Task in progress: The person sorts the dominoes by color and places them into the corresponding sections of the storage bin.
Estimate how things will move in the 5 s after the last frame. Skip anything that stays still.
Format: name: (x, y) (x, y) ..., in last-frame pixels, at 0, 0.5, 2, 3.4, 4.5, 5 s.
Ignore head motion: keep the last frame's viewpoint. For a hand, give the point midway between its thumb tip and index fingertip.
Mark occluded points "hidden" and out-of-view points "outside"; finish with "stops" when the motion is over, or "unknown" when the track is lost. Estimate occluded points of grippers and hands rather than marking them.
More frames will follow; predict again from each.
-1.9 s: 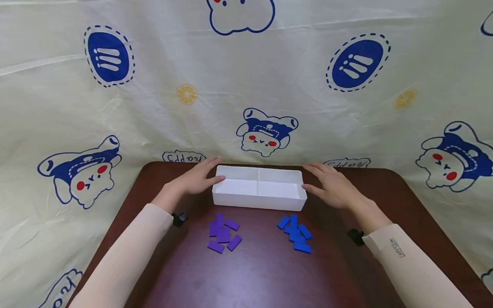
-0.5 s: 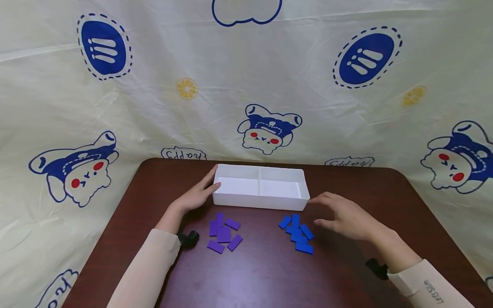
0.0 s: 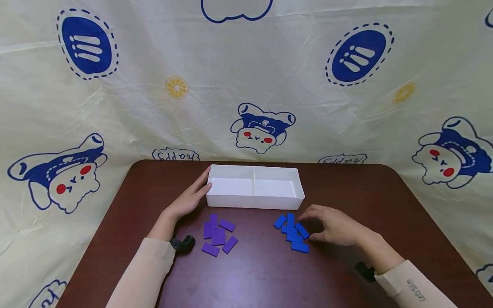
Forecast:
blue domino: (302, 230) (301, 230) (304, 222) (303, 195) (295, 180) (293, 179)
right hand: (312, 227) (308, 229) (311, 222) (311, 196) (302, 182) (301, 180)

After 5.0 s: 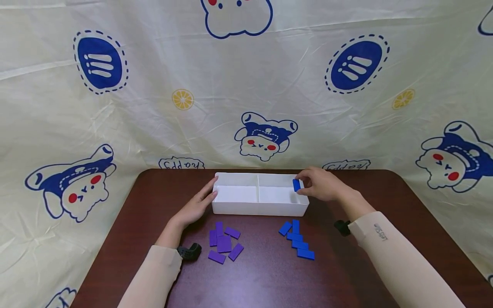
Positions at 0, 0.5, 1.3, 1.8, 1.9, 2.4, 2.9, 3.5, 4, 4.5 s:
right hand: (304, 186) (300, 187) (297, 191) (298, 192) (298, 193) (299, 194) (298, 193) (299, 193) (298, 189) (300, 187)

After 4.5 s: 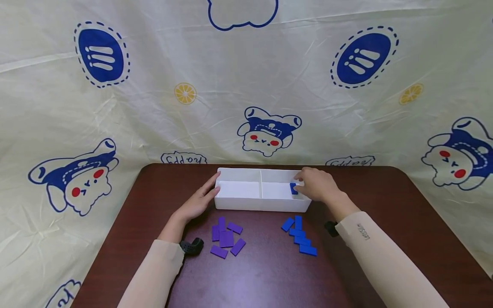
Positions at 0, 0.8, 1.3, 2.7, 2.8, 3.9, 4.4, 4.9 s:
blue domino: (287, 224) (287, 224) (287, 224) (287, 224) (287, 224) (286, 222) (288, 215) (290, 206)
right hand: (303, 184) (302, 186) (302, 192) (297, 223) (296, 222) (294, 221) (295, 216) (295, 207)

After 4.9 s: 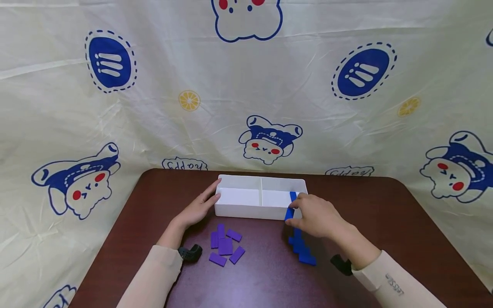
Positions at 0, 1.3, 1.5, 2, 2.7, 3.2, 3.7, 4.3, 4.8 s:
blue domino: (290, 214) (290, 197) (291, 196) (292, 193) (291, 191) (288, 193) (287, 196) stops
right hand: (296, 214) (297, 199) (298, 197) (299, 194) (297, 192) (295, 194) (293, 196) stops

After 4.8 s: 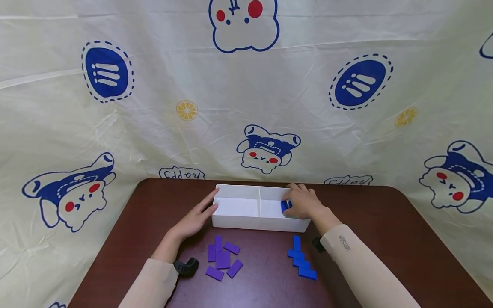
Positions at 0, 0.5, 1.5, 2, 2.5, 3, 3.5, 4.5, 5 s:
right hand: (290, 207) (291, 207) (294, 205) (299, 201) (303, 202) (303, 209) (304, 218) (305, 242) (305, 241)

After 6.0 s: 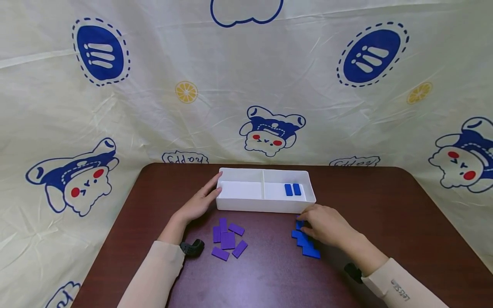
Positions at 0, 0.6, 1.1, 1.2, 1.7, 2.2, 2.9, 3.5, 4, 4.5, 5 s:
blue domino: (299, 225) (300, 225) (298, 223) (297, 222) (295, 217) (294, 209) (292, 197) (289, 188) (286, 181) (284, 179) (282, 183)
right hand: (308, 223) (308, 223) (306, 222) (306, 221) (304, 216) (303, 210) (300, 198) (298, 190) (294, 183) (292, 181) (290, 184)

